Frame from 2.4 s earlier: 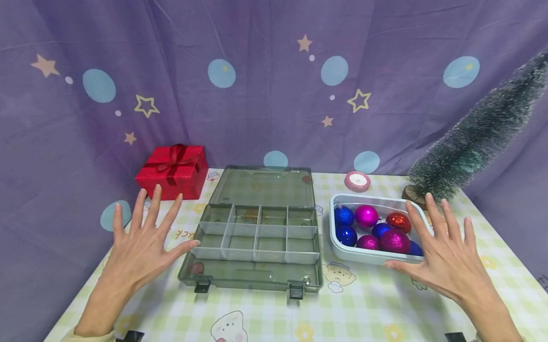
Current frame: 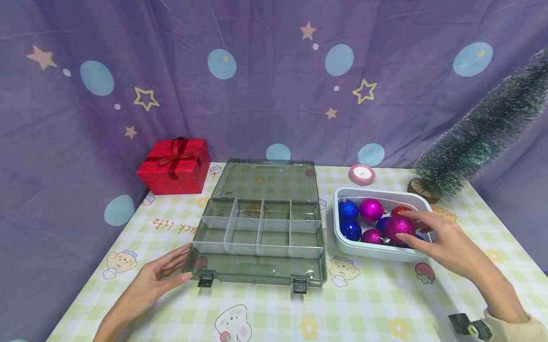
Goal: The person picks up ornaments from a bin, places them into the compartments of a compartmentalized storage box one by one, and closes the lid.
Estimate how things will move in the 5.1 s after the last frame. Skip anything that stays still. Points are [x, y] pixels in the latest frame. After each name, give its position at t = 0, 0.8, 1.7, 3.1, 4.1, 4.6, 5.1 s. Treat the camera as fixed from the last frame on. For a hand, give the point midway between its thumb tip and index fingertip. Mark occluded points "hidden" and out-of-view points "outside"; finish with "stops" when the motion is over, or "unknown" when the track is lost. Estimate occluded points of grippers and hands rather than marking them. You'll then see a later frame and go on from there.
glittery magenta ball ornament: [399, 230] [366, 212] [325, 204] [302, 215] stops
right hand: [392, 226] [363, 209] [321, 201] [313, 200] [371, 203] [369, 206] [365, 208]

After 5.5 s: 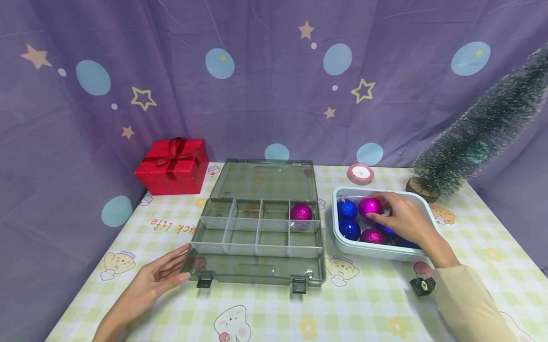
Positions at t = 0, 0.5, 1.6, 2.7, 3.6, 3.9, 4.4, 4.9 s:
satin pink ball ornament: [370, 209] [365, 203] [322, 196] [284, 202] [274, 213] stops
right hand: [363, 207] [361, 202] [317, 195] [277, 202] [305, 198] [327, 197] [347, 202] [342, 204]

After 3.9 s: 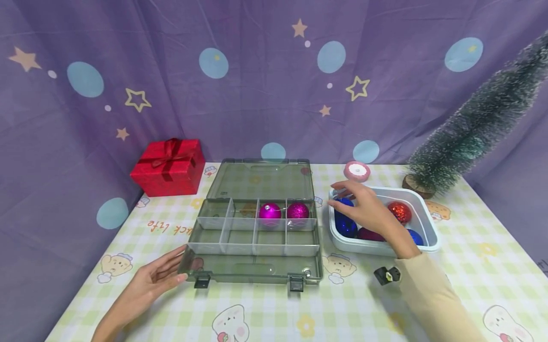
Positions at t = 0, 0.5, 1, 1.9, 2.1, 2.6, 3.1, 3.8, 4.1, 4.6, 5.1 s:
satin blue ball ornament: [343, 207] [343, 207] [343, 207] [344, 207] [344, 207] [344, 206] [346, 204] [349, 197] [342, 196] [324, 194] [304, 193]
right hand: [324, 196] [343, 200] [339, 202] [336, 205] [336, 205] [336, 204] [341, 201] [345, 195] [340, 193] [321, 192] [300, 191]

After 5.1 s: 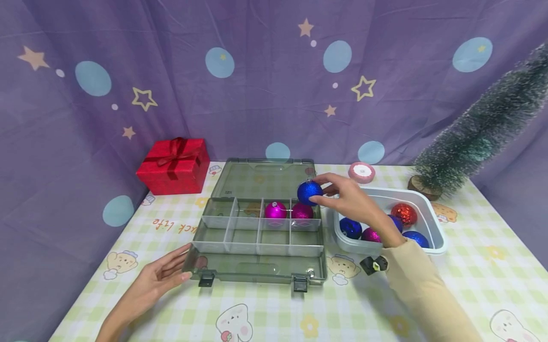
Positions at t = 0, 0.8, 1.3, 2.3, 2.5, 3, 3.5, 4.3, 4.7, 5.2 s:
satin blue ball ornament: [309, 193] [281, 194] [266, 196] [250, 212] stops
right hand: [305, 191] [276, 192] [260, 194] [248, 193] [257, 192] [295, 190] [331, 197] [347, 221] [344, 225] [343, 223]

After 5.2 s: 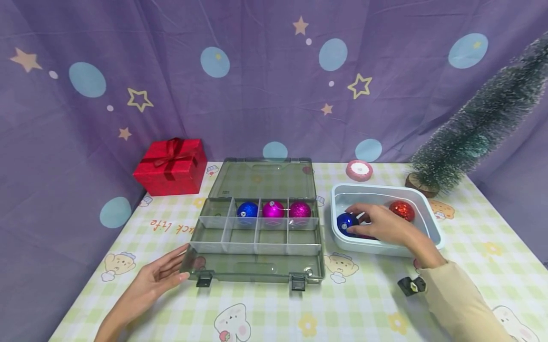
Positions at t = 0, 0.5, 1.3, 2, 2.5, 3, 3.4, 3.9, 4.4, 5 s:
shiny dark blue ball ornament: [348, 224] [350, 215] [341, 198] [314, 193] [291, 193] [269, 194] [257, 193] [239, 194] [227, 197] [221, 197]
right hand: [340, 222] [345, 213] [338, 196] [309, 190] [287, 190] [264, 190] [251, 188] [233, 190] [221, 194] [214, 193]

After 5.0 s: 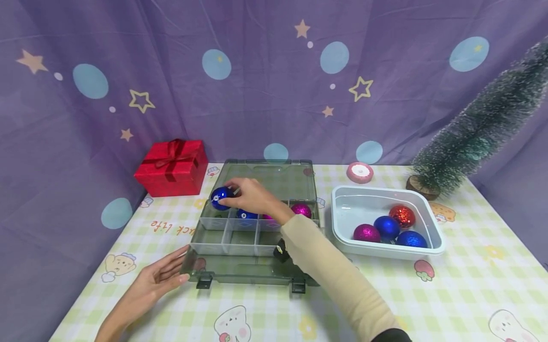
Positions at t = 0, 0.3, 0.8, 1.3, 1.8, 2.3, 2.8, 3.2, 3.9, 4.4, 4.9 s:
shiny dark blue ball ornament: [222, 199] [220, 212] stops
glittery magenta ball ornament: [366, 235] [366, 235] [366, 235] [366, 235] [366, 235] [366, 235] [366, 235] [363, 235] [355, 233] [353, 228] [354, 216]
right hand: [215, 195] [218, 194] [240, 190] [276, 195] [323, 196] [353, 211] [363, 223] [361, 229] [351, 232] [349, 225] [350, 213]

